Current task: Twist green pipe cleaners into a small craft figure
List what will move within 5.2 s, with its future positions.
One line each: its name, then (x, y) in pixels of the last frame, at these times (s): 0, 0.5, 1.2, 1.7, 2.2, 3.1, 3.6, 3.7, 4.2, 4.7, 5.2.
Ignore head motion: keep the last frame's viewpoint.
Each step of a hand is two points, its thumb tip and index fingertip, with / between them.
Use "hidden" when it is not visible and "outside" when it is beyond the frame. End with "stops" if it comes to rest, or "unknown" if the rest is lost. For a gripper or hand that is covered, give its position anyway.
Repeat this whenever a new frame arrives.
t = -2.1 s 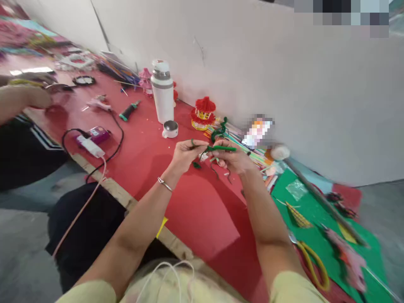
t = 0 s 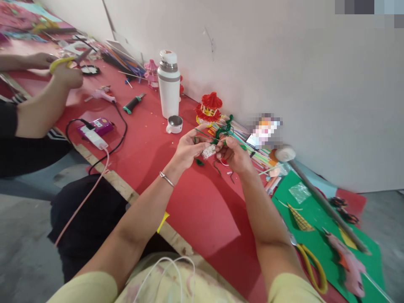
green pipe cleaner craft stem: (216, 143) (217, 149) (217, 145) (213, 146) (216, 151) (220, 151) (218, 156) (218, 156) (219, 156) (219, 154) (216, 151)
left hand: (212, 145)/(208, 123) (210, 145)/(210, 132) (213, 144)/(207, 126) (206, 138)/(203, 128) (211, 141)/(212, 134) (217, 152)/(214, 130) (215, 159)/(219, 140) (215, 159)/(219, 141) (213, 158)/(217, 141) (211, 156)/(215, 137) (210, 151)/(211, 131)
right hand: (226, 138)/(221, 144) (224, 145)/(219, 152) (216, 143)/(214, 151) (213, 147)/(209, 151) (218, 146)/(214, 154) (222, 142)/(222, 151) (222, 149)/(222, 154) (222, 150)/(221, 155) (223, 149)/(220, 155) (222, 149)/(219, 156) (215, 150)/(214, 157)

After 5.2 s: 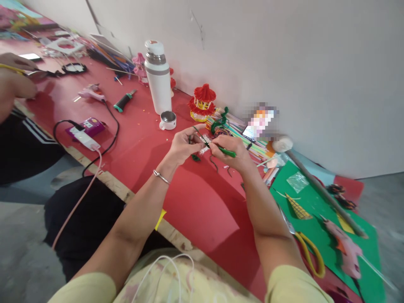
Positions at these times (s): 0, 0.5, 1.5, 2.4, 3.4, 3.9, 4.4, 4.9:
green pipe cleaner craft stem: (211, 146) (209, 145) (211, 147) (210, 142) (223, 143) (225, 140) (221, 146) (231, 135)
left hand: (206, 146)/(206, 125) (203, 142)/(208, 128) (205, 147)/(209, 134) (207, 138)/(204, 125) (217, 139)/(221, 127) (218, 136)/(221, 125) (213, 146)/(223, 138) (226, 133)/(227, 120)
right hand: (210, 145)/(210, 151) (204, 152)/(203, 146) (216, 145)/(212, 150) (210, 138)/(209, 142) (223, 152)/(219, 141) (227, 149)/(225, 138) (232, 156)/(228, 149) (238, 127)/(226, 135)

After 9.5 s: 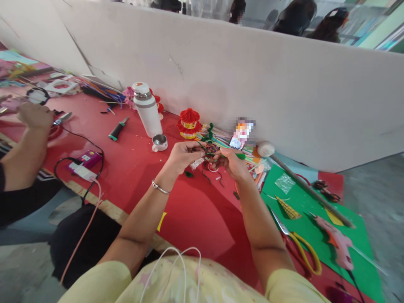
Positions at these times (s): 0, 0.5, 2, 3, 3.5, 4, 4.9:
right hand: (219, 148)/(215, 158) (217, 148)/(211, 160) (218, 149)/(215, 158) (219, 148)/(214, 158) (212, 153)/(211, 164) (209, 162)/(206, 160) (215, 152)/(208, 161)

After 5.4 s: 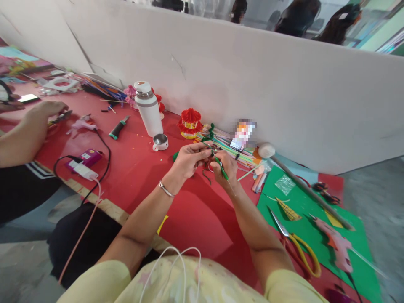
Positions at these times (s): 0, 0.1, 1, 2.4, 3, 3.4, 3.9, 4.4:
green pipe cleaner craft stem: (215, 156) (211, 158) (205, 157) (205, 156) (210, 154) (213, 154) (210, 146) (213, 150)
left hand: (214, 152)/(213, 145) (210, 154)/(211, 148) (200, 157)/(203, 153) (199, 154)/(202, 150) (211, 153)/(208, 150) (206, 154)/(212, 158) (205, 148)/(204, 150) (208, 152)/(205, 155)
right hand: (211, 165)/(211, 160) (211, 170)/(210, 161) (210, 167)/(207, 162) (209, 166)/(205, 159) (223, 145)/(212, 155) (216, 147)/(209, 158) (217, 149)/(219, 150) (211, 158)/(209, 152)

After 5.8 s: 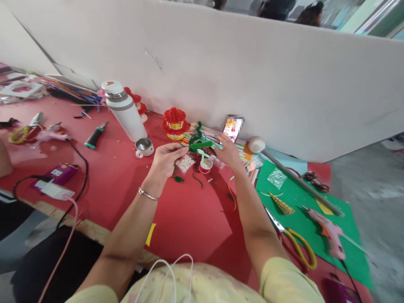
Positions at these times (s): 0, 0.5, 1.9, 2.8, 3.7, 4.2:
green pipe cleaner craft stem: (199, 146) (200, 153) (198, 148) (194, 150) (192, 152) (189, 154)
left hand: (191, 149)/(188, 148) (193, 153)/(189, 155) (187, 146)/(185, 141) (184, 147)/(182, 141) (181, 149)/(184, 148) (180, 152)/(185, 146)
right hand: (216, 147)/(215, 137) (193, 159)/(194, 156) (201, 147)/(195, 156) (198, 150)/(192, 157) (192, 156)/(190, 162) (189, 164)/(185, 157)

